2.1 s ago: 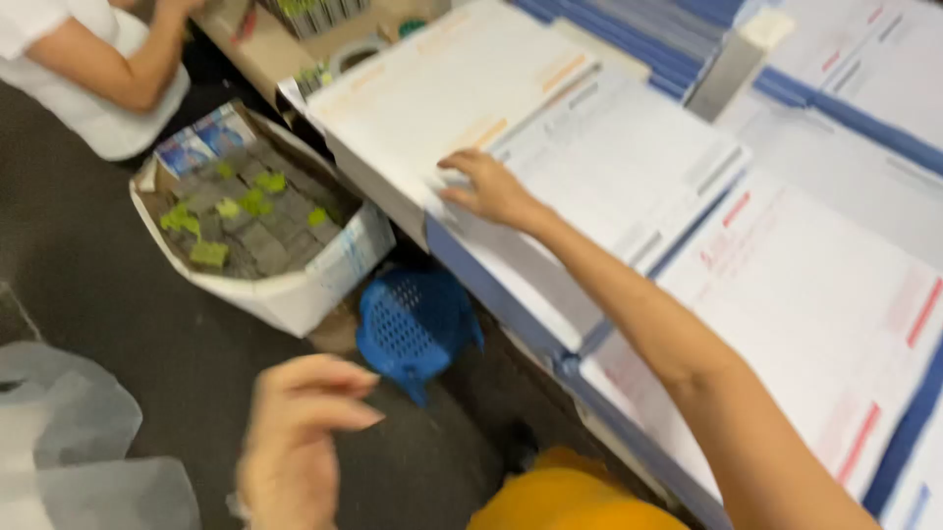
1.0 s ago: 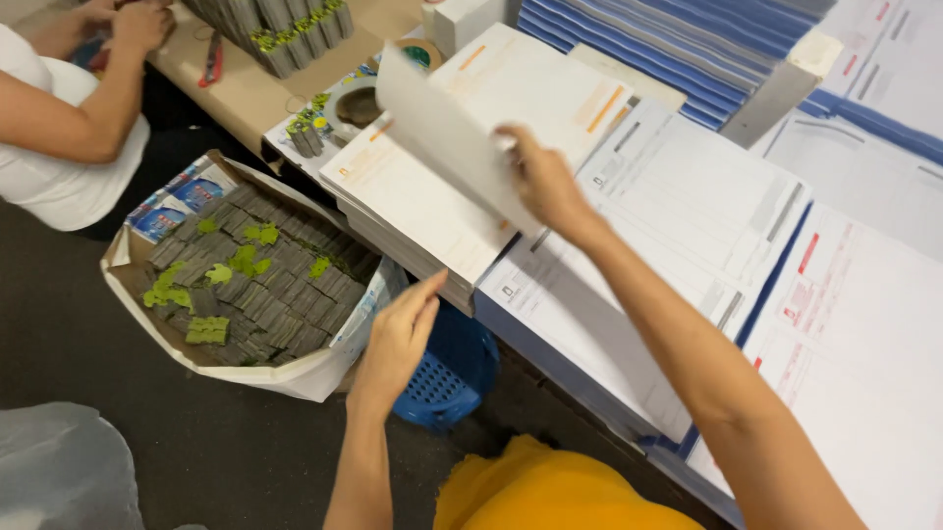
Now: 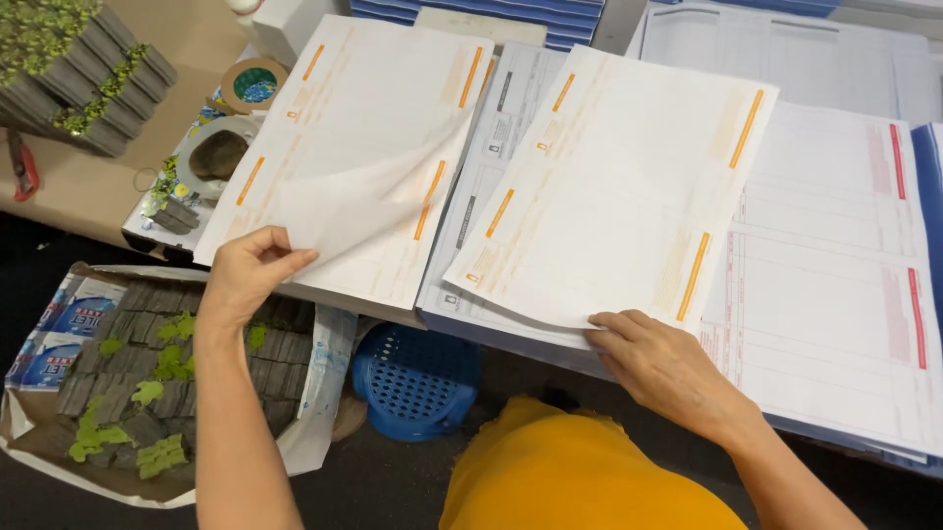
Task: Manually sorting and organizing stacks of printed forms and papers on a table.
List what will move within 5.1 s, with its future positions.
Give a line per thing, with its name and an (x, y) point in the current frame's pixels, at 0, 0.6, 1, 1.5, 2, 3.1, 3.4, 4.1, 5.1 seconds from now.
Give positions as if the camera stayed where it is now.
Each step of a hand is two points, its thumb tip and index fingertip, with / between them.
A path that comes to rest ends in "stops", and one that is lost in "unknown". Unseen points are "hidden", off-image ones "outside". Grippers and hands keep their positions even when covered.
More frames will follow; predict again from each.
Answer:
set of forms with orange-printed top sheet: (616, 188) (592, 186) (605, 188) (752, 194) (909, 259) outside outside outside outside
set of forms with orange-printed top sheet: (354, 162) (334, 151) (341, 146) (365, 151) (591, 220) (872, 286) (850, 292) (840, 270) outside
left hand: (312, 259)/(307, 254) (283, 237)/(279, 222) (275, 212)/(267, 177) (382, 250)/(403, 231) (571, 359)/(576, 342) (863, 438)/(906, 414) (873, 451)/(883, 433) (789, 375)/(772, 360) outside
right hand: (604, 357)/(594, 333) (601, 339)/(604, 332) (604, 336)/(628, 339) (837, 264)/(815, 245) (828, 436)/(847, 393) outside unknown

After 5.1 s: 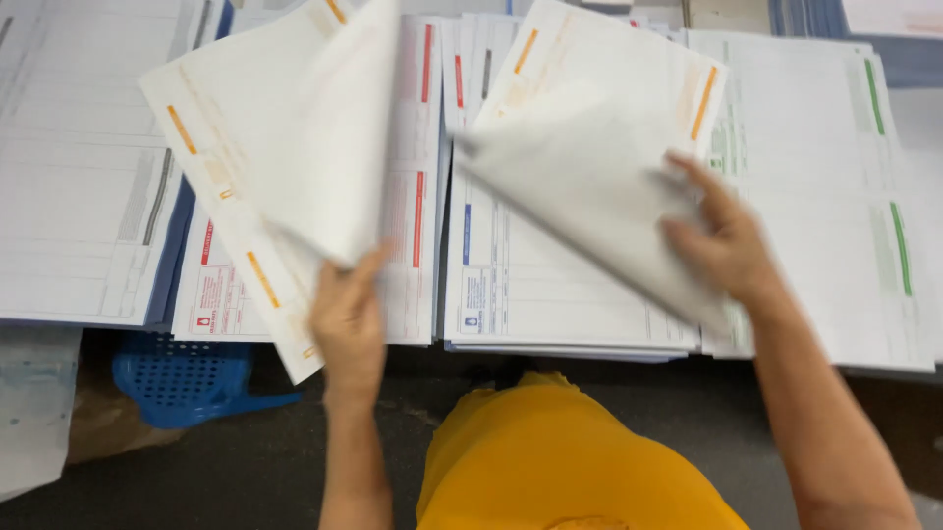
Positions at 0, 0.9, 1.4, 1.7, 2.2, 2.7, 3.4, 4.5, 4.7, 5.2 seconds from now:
set of forms with orange-printed top sheet: (604, 155) (922, 182) outside outside (837, 152) outside (915, 14) (912, 78) (896, 85) (826, 102)
set of forms with orange-printed top sheet: (287, 169) (509, 161) (567, 133) (659, 179) (699, 292) (696, 183) hidden hidden hidden hidden
left hand: (373, 277)/(385, 245) (534, 298)/(536, 290) (519, 252)/(504, 224) (741, 315)/(782, 300) (786, 345)/(790, 341) (836, 259)/(827, 262) (647, 4)/outside (688, 76)/(658, 22) (754, 64)/outside outside
right hand: (669, 227)/(660, 180) (788, 353)/(785, 348) (866, 330)/(873, 327) outside (854, 275)/(829, 262) (925, 224)/(889, 207) outside outside outside outside

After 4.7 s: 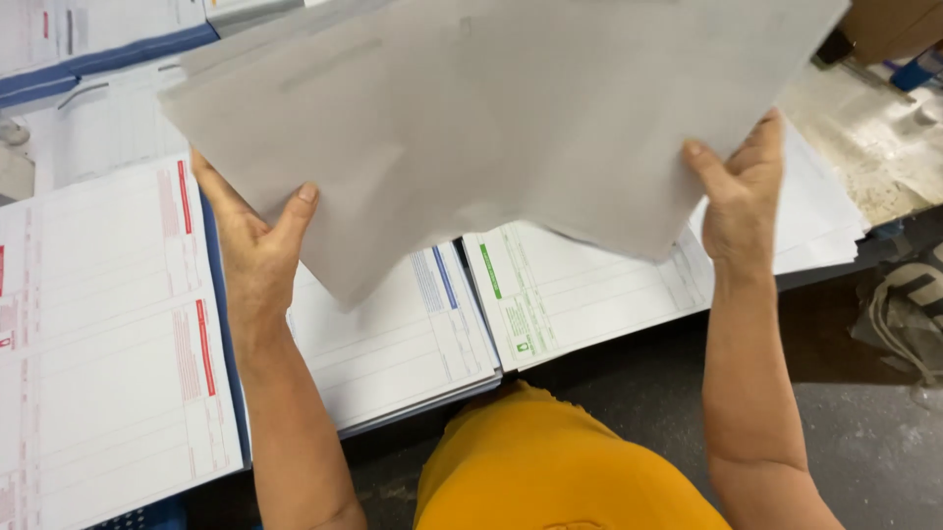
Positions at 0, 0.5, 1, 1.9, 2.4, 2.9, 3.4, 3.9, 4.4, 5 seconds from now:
set of forms with orange-printed top sheet: (501, 125) (478, 147) (479, 125) (733, 147) (609, 200) hidden hidden hidden hidden hidden
left hand: (310, 181)/(225, 121) (195, 136)/(162, 115) (291, 178)/(257, 149) (378, 327)/(360, 302) (311, 344)/(308, 319) outside outside outside outside outside
right hand: (693, 136)/(732, 101) (777, 72)/(798, 42) (698, 118)/(717, 85) (785, 248)/(818, 235) unknown

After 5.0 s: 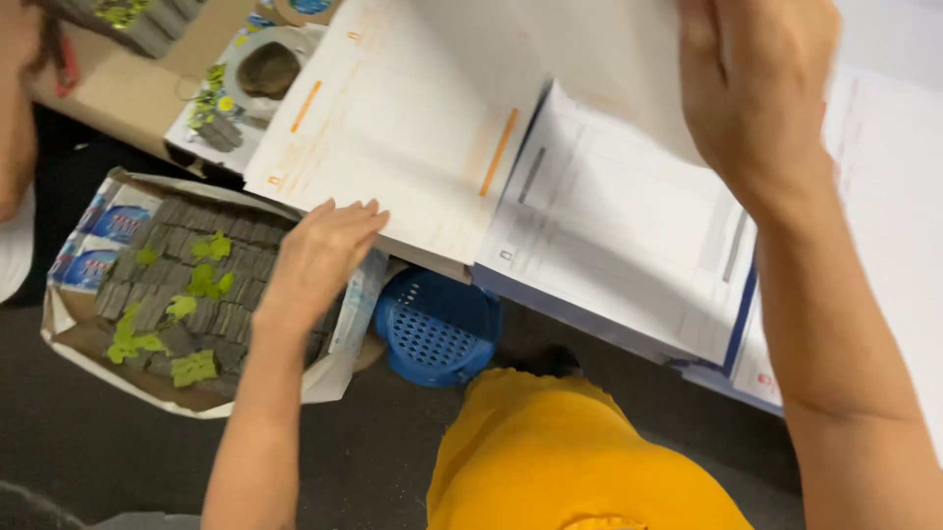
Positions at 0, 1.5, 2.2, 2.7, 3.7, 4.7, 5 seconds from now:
set of forms with orange-printed top sheet: (619, 59) (867, 187) outside outside outside outside outside
set of forms with orange-printed top sheet: (405, 118) (469, 121) (669, 145) (656, 164) (936, 269) outside outside
left hand: (371, 237)/(383, 212) (512, 237)/(552, 223) (616, 288)/(620, 280) (595, 282)/(580, 279) (929, 470)/(941, 449) outside outside
right hand: (701, 26)/(672, 15) outside (912, 460)/(916, 440) outside outside outside outside

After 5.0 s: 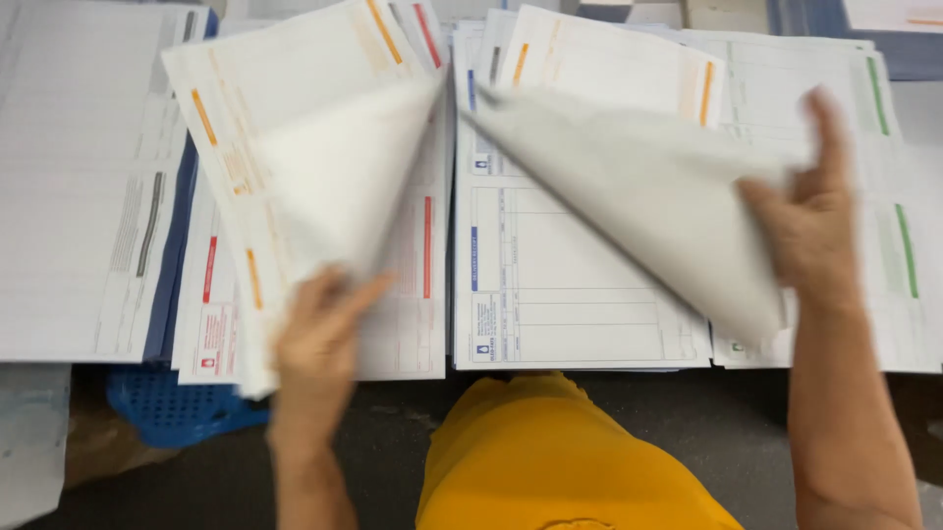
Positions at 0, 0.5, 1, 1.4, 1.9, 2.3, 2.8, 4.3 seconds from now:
set of forms with orange-printed top sheet: (634, 169) (774, 198) (842, 206) (854, 201) outside (829, 154) (832, 153) (858, 125)
set of forms with orange-printed top sheet: (309, 177) (498, 189) (522, 188) (565, 174) (708, 193) (712, 298) (740, 281) hidden
left hand: (354, 304)/(376, 277) (557, 339)/(571, 323) (555, 314)/(549, 309) (523, 295)/(509, 256) (763, 343)/(785, 326) (774, 364)/(772, 353) (781, 369)/(772, 360) (681, 58)/(654, 2)
right hand: (747, 190)/(789, 120) (834, 308)/(817, 332) (823, 363)/(816, 351) (844, 355)/(858, 348) outside (832, 286)/(779, 265) (895, 271)/(829, 251) outside

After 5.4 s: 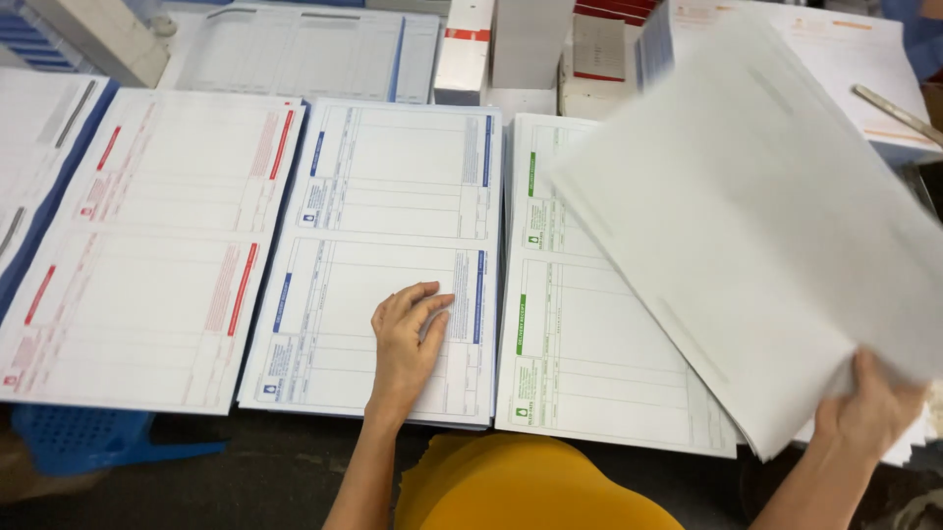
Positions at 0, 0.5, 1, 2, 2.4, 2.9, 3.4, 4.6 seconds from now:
set of forms with orange-printed top sheet: (759, 236) (808, 277) (789, 289) stops
left hand: (447, 317)/(451, 303) (446, 304)/(452, 294) (457, 322)/(453, 300) (443, 335)/(443, 284) (447, 335)/(450, 291) (437, 351)/(428, 297) (609, 413)/(620, 382) (749, 354)/(743, 326)
right hand: (859, 355)/(917, 356) (812, 391)/(840, 370) (716, 331)/(757, 298) (489, 436)/(529, 331) (536, 399)/(543, 365) (633, 392)/(633, 361) (790, 377)/(780, 349) outside

